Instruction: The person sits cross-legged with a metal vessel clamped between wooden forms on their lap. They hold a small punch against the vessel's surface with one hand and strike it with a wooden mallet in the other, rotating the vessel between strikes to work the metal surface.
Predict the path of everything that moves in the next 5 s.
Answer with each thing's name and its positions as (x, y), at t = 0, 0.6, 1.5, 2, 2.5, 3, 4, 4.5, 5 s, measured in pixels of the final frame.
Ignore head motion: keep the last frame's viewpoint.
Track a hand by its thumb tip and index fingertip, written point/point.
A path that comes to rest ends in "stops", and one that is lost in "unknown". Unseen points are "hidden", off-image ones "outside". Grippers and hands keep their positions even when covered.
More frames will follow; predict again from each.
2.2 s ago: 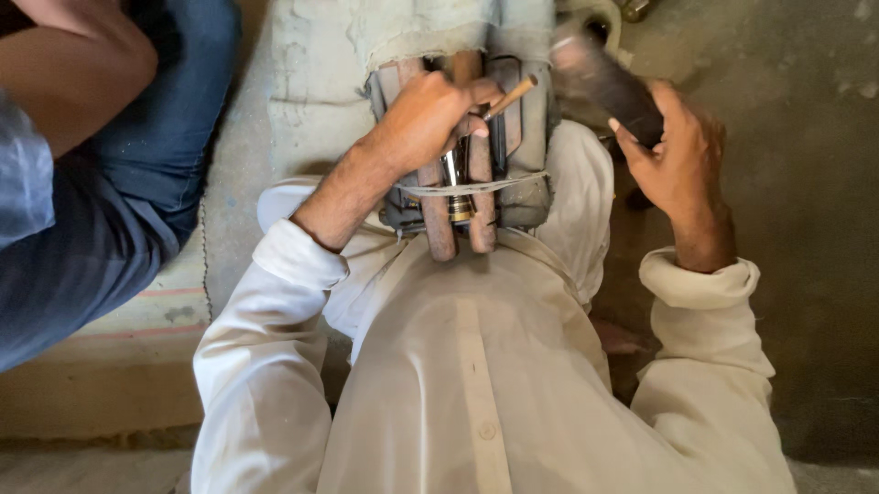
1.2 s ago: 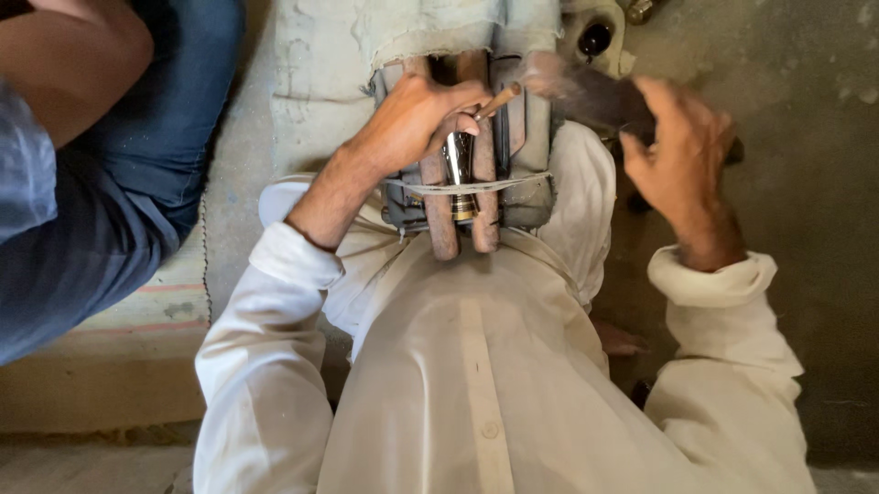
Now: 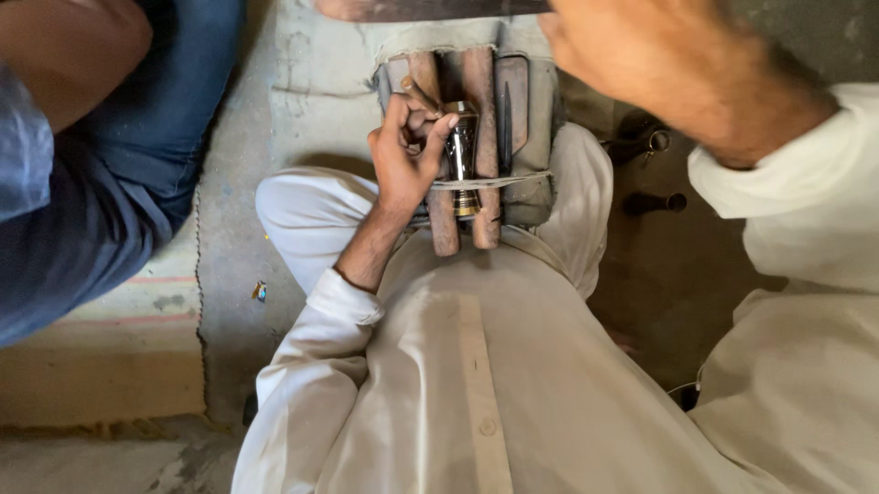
small wooden-handled punch: (422, 99) (362, 104) (439, 106) (471, 81) (511, 103) (499, 101) (431, 83) (414, 100) (418, 78)
dark wooden mallet stick: hidden (436, 98) (580, 40) (567, 83) (614, 112) (616, 153) hidden hidden hidden
left hand: (450, 116)/(425, 117) (399, 120)/(384, 103) (459, 128)/(437, 116) (474, 117)/(468, 90) (497, 127)/(501, 100) (486, 125)/(489, 101) (454, 112)/(436, 94) (449, 118)/(428, 113) (447, 104)/(431, 85)

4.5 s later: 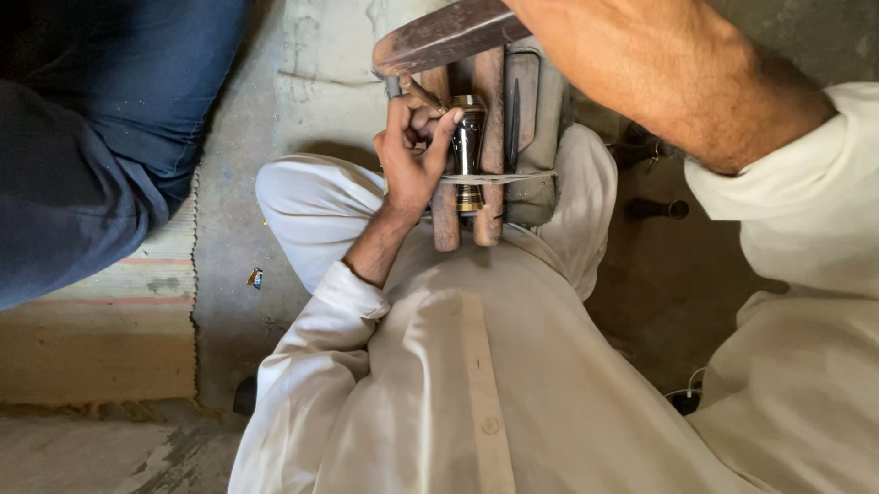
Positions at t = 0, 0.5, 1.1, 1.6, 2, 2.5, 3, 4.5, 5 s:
small wooden-handled punch: (420, 93) (426, 71) (485, 93) (475, 89) (389, 69) (480, 72) (492, 87) (489, 89) (481, 103)
dark wooden mallet stick: hidden hidden (633, 59) (643, 93) (449, 73) (546, 85) (628, 76) (637, 58) (638, 70)
left hand: (454, 113)/(434, 107) (453, 99)/(439, 79) (482, 123)/(483, 87) (455, 117)/(470, 97) (419, 102)/(406, 74) (482, 107)/(479, 77) (487, 119)/(482, 88) (486, 117)/(481, 93) (465, 127)/(477, 99)

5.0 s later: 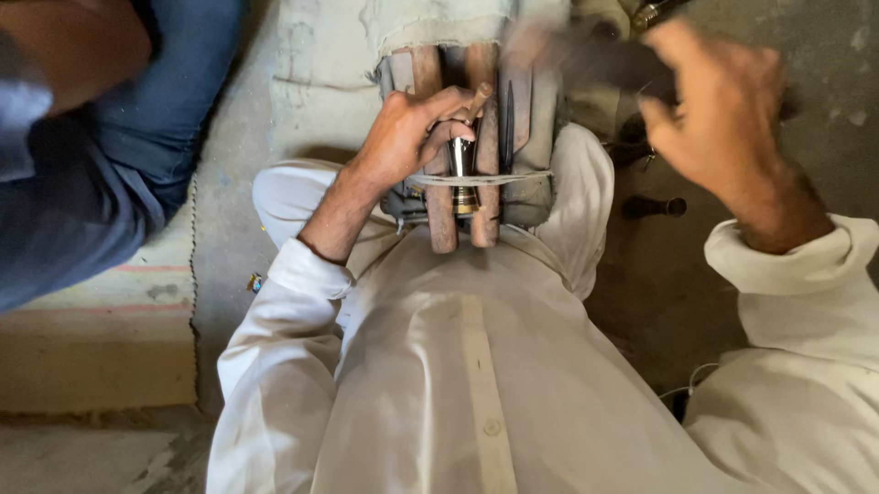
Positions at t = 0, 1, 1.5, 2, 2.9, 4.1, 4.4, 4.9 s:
small wooden-handled punch: (477, 104) (446, 94) (421, 93) (384, 100) (480, 91) (473, 101) (448, 93) (426, 101)
dark wooden mallet stick: (632, 69) (573, 24) (522, 26) (479, 28) (538, 62) (616, 65) (589, 58) (545, 47)
left hand: (461, 128)/(472, 100) (460, 114)/(454, 93) (457, 114)/(437, 100) (422, 112)/(407, 99) (481, 127)/(470, 89) (470, 126)/(465, 99) (464, 121)/(444, 102) (454, 121)/(431, 111)
right hand: (643, 88)/(658, 48) (617, 37)/outside unknown

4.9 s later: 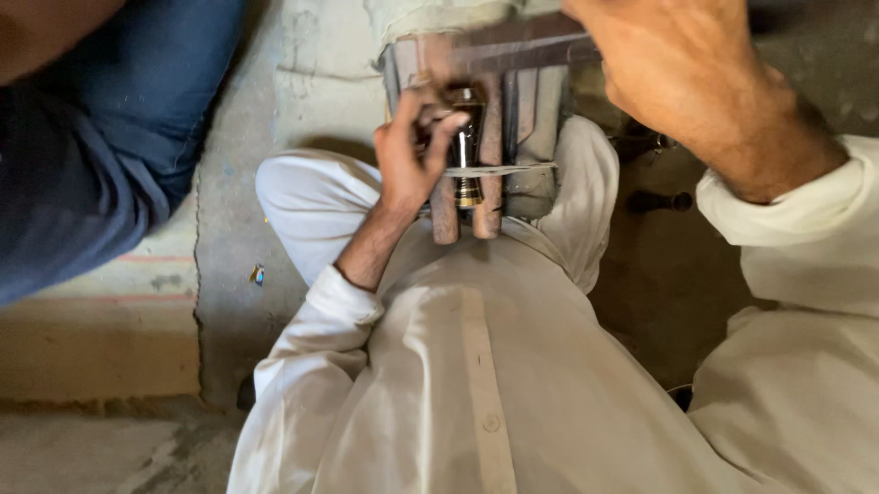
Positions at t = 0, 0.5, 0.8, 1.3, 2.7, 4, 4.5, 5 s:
small wooden-handled punch: (431, 93) (431, 104) (424, 104) (451, 121) (524, 118) (444, 110) (377, 113) (381, 117)
dark wooden mallet stick: (552, 38) (558, 15) (563, 35) (584, 58) (612, 126) (559, 50) (484, 54) (438, 86)
left hand: (458, 113)/(436, 104) (457, 124)/(431, 122) (452, 120)/(430, 119) (469, 134)/(449, 123) (501, 146)/(517, 117) (470, 136)/(444, 124) (408, 136)/(395, 114) (410, 148)/(394, 121)
right hand: (630, 31)/(596, 12) (596, 39)/(590, 18) (599, 54)/(581, 17) (626, 58)/(602, 36) (619, 158)/(637, 134) (621, 43)/(594, 15) (478, 106)/(502, 89) (448, 132)/(479, 95)

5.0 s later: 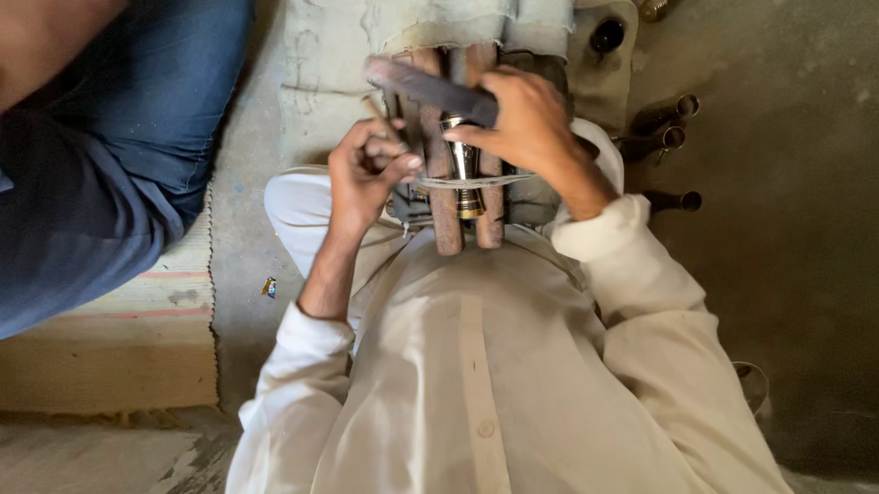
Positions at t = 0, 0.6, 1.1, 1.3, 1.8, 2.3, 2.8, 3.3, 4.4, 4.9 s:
small wooden-handled punch: (387, 126) (529, 139) (525, 147) (507, 125) (460, 111) (503, 113) (518, 118) (528, 150) (405, 98) (530, 130)
dark wooden mallet stick: (442, 93) (586, 171) (636, 173) (621, 171) (593, 96) (629, 103) (643, 106) (649, 161) (456, 81) (598, 142)
left hand: (416, 156)/(400, 129) (495, 146)/(522, 125) (490, 150)/(513, 138) (466, 145)/(502, 121) (479, 142)/(457, 120) (495, 142)/(488, 115) (496, 145)/(503, 121) (494, 160)/(512, 148) (426, 128)/(419, 104) (508, 151)/(524, 119)
right hand: (454, 138)/(484, 99) (570, 201)/(587, 183) (625, 186)/(659, 150) (625, 196)/(634, 158) (600, 119)/(620, 97) (634, 120)/(649, 97) (631, 145)/(658, 125) (616, 196)/(639, 175) (456, 128)/(493, 92) (580, 179)/(595, 152)

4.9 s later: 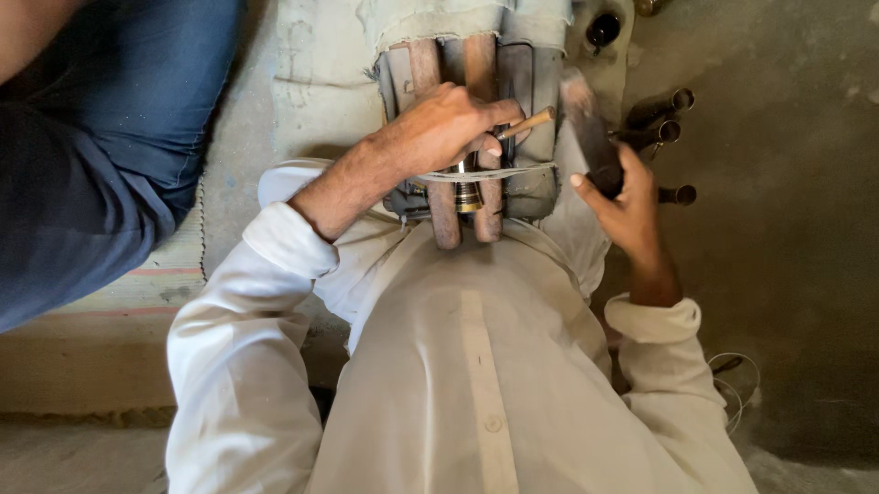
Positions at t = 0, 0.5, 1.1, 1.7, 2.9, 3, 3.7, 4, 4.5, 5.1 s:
small wooden-handled punch: (525, 125) (518, 120) (460, 100) (445, 121) (479, 89) (491, 90) (523, 116) (517, 113) (493, 100) (451, 108)
dark wooden mallet stick: (592, 137) (620, 137) (616, 130) (597, 75) (609, 132) (603, 126) (598, 137) (640, 111) (662, 70) (601, 56)
left hand: (503, 146)/(519, 114) (494, 142)/(501, 119) (473, 123)/(468, 106) (469, 142)/(445, 134) (481, 126)/(472, 99) (489, 130)/(483, 100) (499, 140)/(506, 111) (492, 141)/(504, 110) (482, 131)/(478, 104) (466, 135)/(446, 108)
right hand: (574, 175)/(589, 148) (616, 169)/(637, 130) (626, 151)/(619, 108) (622, 83)/(600, 60) (626, 167)/(636, 138) (595, 175)/(600, 140) (600, 170)/(627, 136) (605, 158)/(626, 140) (611, 105)/(640, 79) (614, 80)/(639, 31)

